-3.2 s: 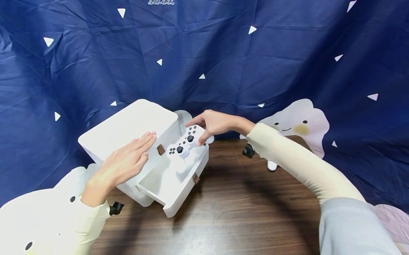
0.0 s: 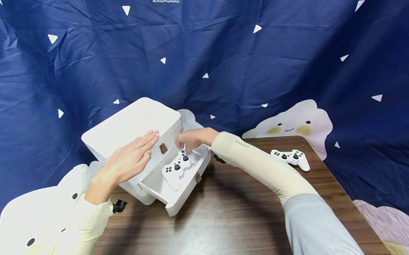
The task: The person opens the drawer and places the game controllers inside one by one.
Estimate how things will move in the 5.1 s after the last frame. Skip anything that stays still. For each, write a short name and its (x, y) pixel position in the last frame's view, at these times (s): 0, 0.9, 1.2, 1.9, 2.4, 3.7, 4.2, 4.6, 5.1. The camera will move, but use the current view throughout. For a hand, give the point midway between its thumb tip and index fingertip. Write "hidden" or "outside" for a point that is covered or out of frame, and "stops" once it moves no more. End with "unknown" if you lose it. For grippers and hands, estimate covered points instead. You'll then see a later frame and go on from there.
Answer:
white drawer with brown pull tab: (191, 185) (191, 185) (191, 185) (191, 185) (191, 185) (167, 171) (162, 168) stops
right hand: (189, 151) (204, 155) (209, 168) (205, 181) (203, 182) (178, 168) (172, 165) (173, 165) (182, 169)

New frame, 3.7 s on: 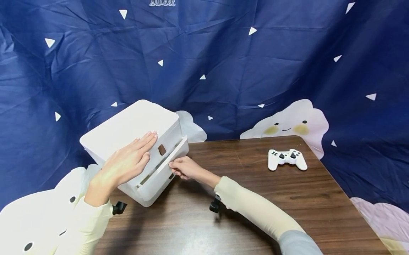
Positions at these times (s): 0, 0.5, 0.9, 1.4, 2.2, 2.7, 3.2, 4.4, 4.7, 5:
white drawer with brown pull tab: (165, 185) (165, 185) (165, 185) (165, 185) (164, 181) (169, 183) (181, 189) (191, 195) stops
right hand: (177, 169) (171, 166) (171, 166) (180, 170) (175, 178) (181, 179) (192, 185) (204, 192) (210, 191) (234, 176)

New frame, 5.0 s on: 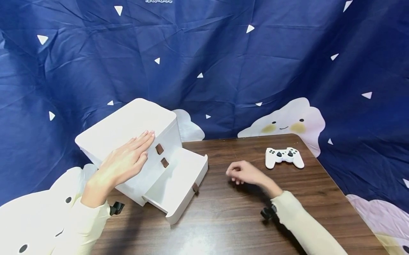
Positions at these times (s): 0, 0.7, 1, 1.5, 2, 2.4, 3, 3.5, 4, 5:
white game controller: (284, 156) (284, 156) (284, 156) (285, 156) (282, 157) (283, 156) (279, 153) (269, 147) (255, 141) (214, 141)
right hand: (232, 175) (285, 147) (296, 144) (294, 152) (294, 155) (294, 155) (290, 152) (279, 145) (264, 138) (224, 135)

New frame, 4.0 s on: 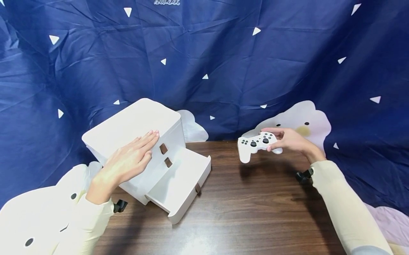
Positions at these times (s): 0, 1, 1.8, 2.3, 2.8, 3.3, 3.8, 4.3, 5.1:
white game controller: (259, 143) (219, 142) (193, 158) (184, 165) (183, 169) (181, 172) (181, 175) stops
right hand: (269, 140) (228, 136) (198, 149) (188, 155) (187, 159) (184, 164) (184, 168) (188, 167) (191, 165)

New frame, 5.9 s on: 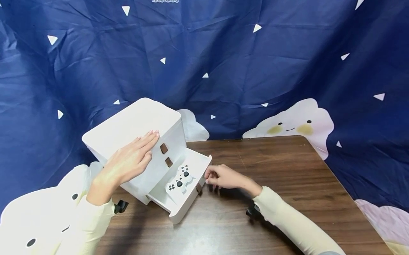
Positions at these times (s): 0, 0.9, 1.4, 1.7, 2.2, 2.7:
white drawer with brown pull tab: (193, 194) (193, 194) (191, 194) (187, 192) (177, 184) (169, 180)
right hand: (211, 181) (203, 193) (200, 192) (196, 189) (185, 182) (177, 178)

